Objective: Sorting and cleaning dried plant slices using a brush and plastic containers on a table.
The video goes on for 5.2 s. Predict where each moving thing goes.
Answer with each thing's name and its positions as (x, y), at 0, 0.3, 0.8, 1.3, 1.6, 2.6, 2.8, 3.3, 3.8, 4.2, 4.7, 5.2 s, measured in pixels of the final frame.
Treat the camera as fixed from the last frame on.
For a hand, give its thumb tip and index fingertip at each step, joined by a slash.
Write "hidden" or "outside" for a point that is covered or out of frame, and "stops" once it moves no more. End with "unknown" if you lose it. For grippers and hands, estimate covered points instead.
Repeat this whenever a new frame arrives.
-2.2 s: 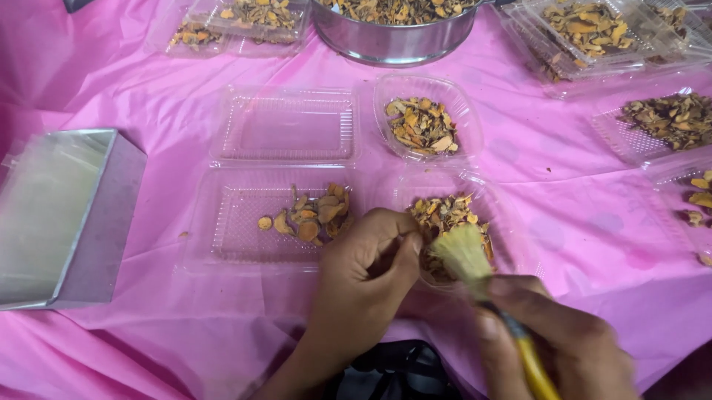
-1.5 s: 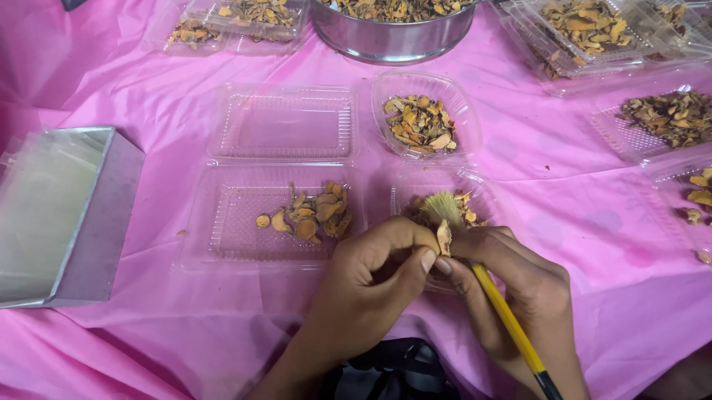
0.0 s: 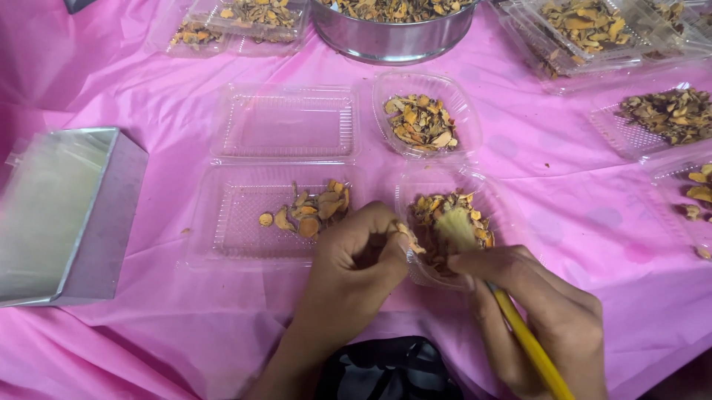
yellow-handled paintbrush: (503, 300) (484, 300) (510, 298) (591, 310) (579, 317) (515, 248) (493, 244) (520, 251) (499, 263) (535, 258) (550, 291) (491, 311)
elongated dried orange slice: (408, 238) (433, 253) (450, 250) (437, 265) (435, 265) hidden hidden hidden hidden hidden hidden hidden
elongated dried brownish slice: hidden hidden hidden hidden hidden hidden hidden (450, 236) (434, 239) (428, 233) (427, 238) (421, 232)
left hand: (407, 242)/(394, 263) (429, 255)/(412, 278) (438, 262)/(449, 257) (426, 288)/(420, 281) (424, 282)/(418, 281) (393, 241)/(397, 229) (429, 252)/(424, 252) (437, 253)/(434, 253) (429, 253)/(431, 259) (423, 253)/(415, 264) (421, 254)/(415, 265) (416, 244)/(411, 260)
right hand: (470, 279)/(454, 271) (433, 270)/(442, 258) (459, 265)/(446, 253) (560, 274)/(583, 245) (524, 291)/(528, 266) (466, 243)/(443, 224) (445, 252)/(428, 228) (463, 244)/(461, 237) (441, 257)/(428, 230) (496, 235)/(474, 194) (505, 274)/(529, 248) (465, 306)/(454, 297)

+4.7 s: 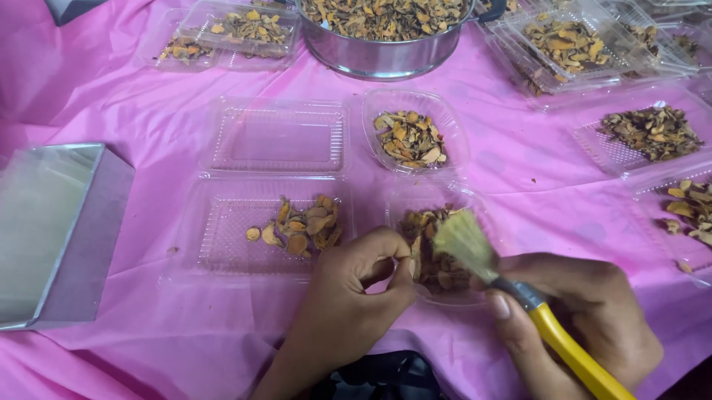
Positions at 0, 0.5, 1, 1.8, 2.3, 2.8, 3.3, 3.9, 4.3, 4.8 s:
yellow-handled paintbrush: (536, 309) (479, 330) (499, 317) (520, 310) (529, 301) (484, 331) (489, 332) (499, 333) (516, 343) (460, 350)
elongated dried brownish slice: (415, 254) (408, 248) (408, 251) (413, 251) (409, 254) (424, 265) (413, 249) (410, 252) (415, 251) (391, 244)
left hand: (410, 270)/(403, 282) (405, 261)/(399, 277) (416, 263)/(396, 288) (406, 264)/(402, 277) (417, 262)/(416, 269) (422, 274)/(418, 290) (412, 272)/(404, 283) (411, 271)/(407, 285) (416, 272)/(412, 285) (394, 261)/(375, 292)
right hand: (492, 292)/(515, 266) (454, 324)/(443, 315) (459, 307)/(461, 277) (478, 294)/(468, 281) (487, 257)/(490, 245) (434, 300)/(434, 292) (460, 323)/(450, 306) (460, 304)/(453, 301) (486, 313)/(497, 295) (430, 327)/(431, 315)

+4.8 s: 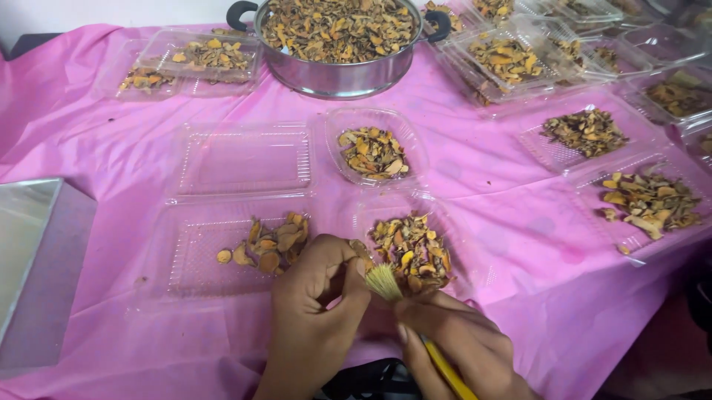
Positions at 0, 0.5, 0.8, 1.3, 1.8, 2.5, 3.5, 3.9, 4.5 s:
yellow-handled paintbrush: (428, 343) (492, 303) (517, 298) (445, 259) (468, 248) (474, 259) (469, 292) (505, 302) (476, 325)
elongated dried brownish slice: (360, 251) (302, 245) (310, 257) (304, 254) (304, 254) (304, 254) hidden hidden hidden
small dried yellow slice: hidden hidden hidden hidden hidden (412, 255) (399, 265) (391, 258) (384, 252)
left hand: (363, 266)/(346, 297) (301, 264)/(300, 245) (317, 267)/(320, 253) (250, 241)/(232, 217) (374, 271)/(376, 265) (405, 261)/(410, 258) (396, 278)/(382, 286) (387, 274)/(378, 283) (382, 265)/(374, 275)
right hand: (400, 325)/(400, 313) (457, 282)/(463, 268) (467, 260)/(462, 241) (401, 260)/(391, 253) (422, 241)/(413, 236) (430, 248)/(420, 246) (427, 274)/(416, 253) (470, 294)/(479, 264) (443, 311)/(452, 283)

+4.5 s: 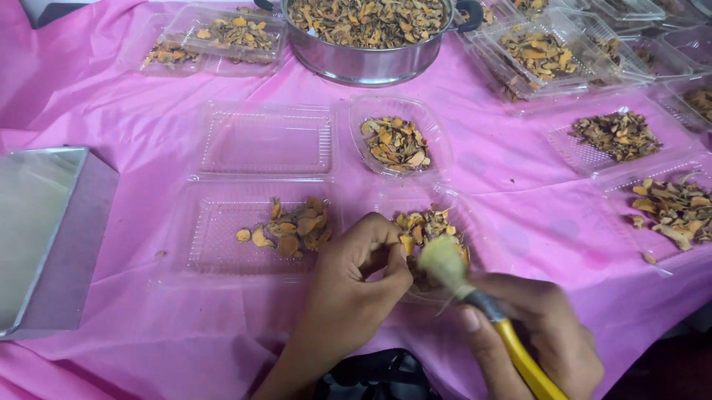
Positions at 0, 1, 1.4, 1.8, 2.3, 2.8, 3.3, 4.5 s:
yellow-handled paintbrush: (501, 323) (511, 297) (487, 289) (499, 294) (503, 308) (503, 314) (559, 256) (511, 275)
small dried yellow slice: (406, 244) (415, 246) (427, 252) (443, 250) (424, 252) (411, 247) hidden hidden
left hand: (403, 257)/(396, 267) (407, 270)/(409, 266) (425, 262)/(429, 260) (437, 258)/(446, 266) (419, 267)/(416, 280) (409, 255)/(403, 273) (324, 227)/(329, 226) (429, 273)/(430, 285)
right hand: (466, 307)/(477, 279) (476, 267)/(478, 221) (446, 260)/(436, 251) (458, 270)/(449, 258) (478, 303)/(474, 277) (478, 305)/(491, 282) (524, 228)/(502, 220) (474, 267)/(454, 247)

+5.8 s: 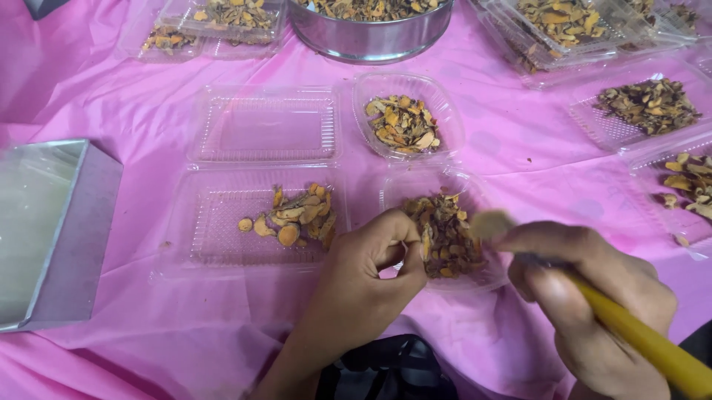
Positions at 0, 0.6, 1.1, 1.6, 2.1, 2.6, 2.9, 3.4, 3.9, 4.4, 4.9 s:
yellow-handled paintbrush: (584, 289) (565, 310) (510, 312) (501, 316) (494, 289) (510, 291) (504, 299) (533, 334) (488, 318) (487, 330) (546, 261)
small dried tan-orange slice: (424, 247) (415, 236) (414, 238) (417, 237) (423, 244) (446, 252) (444, 263) (424, 246) (410, 238) (408, 232) hidden
left hand: (419, 260)/(410, 267) (413, 247)/(407, 257) (409, 254)/(409, 256) (415, 250)/(409, 257) (420, 255)/(411, 267) (432, 258)/(442, 264) (439, 275)/(443, 279) (420, 259)/(421, 264) (406, 246)/(403, 263) (405, 251)/(417, 256) (306, 218)/(307, 208)
right hand: (531, 264)/(504, 248) (538, 305)/(566, 272) (490, 306)/(487, 295) (488, 299)/(472, 309) (452, 269)/(437, 246) (452, 265)/(452, 259) (456, 276)/(449, 271) (517, 318)/(517, 288) (467, 315)/(456, 297) (467, 335)/(467, 301) (514, 237)/(478, 232)

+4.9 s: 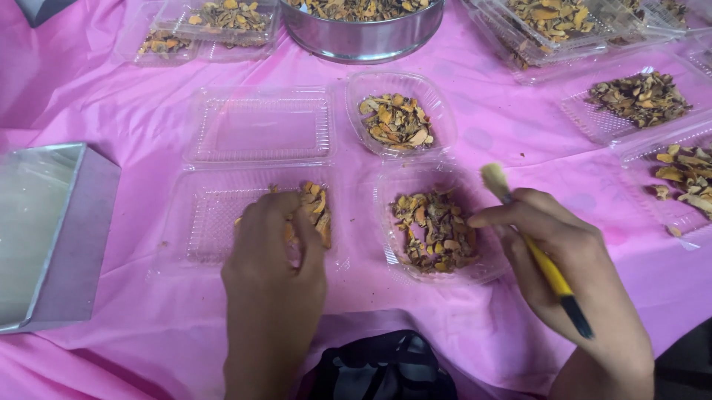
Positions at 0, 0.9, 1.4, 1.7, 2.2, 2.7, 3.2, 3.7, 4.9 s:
yellow-handled paintbrush: (537, 253) (473, 241) (490, 228) (474, 235) (553, 273) (483, 296) (494, 303) (484, 263) (493, 290)
round dried orange slice: hidden hidden (443, 229) (423, 231) (403, 232) (395, 224) (391, 220) (427, 243) (420, 256)
left hand: (301, 216)/(302, 205) (401, 238)/(403, 248) (417, 243)/(421, 238) (417, 240)/(418, 252) (403, 238)/(401, 244) (396, 239)/(394, 250) (393, 225)/(392, 245) (424, 264)/(425, 266) (414, 265)/(396, 286)
right hand: (506, 231)/(471, 227) (441, 263)/(440, 251) (459, 227)/(447, 230) (438, 235)/(425, 235) (541, 290)/(604, 241) (464, 302)/(472, 274) (473, 301)/(490, 284) (447, 262)/(438, 233) (448, 302)/(439, 282)

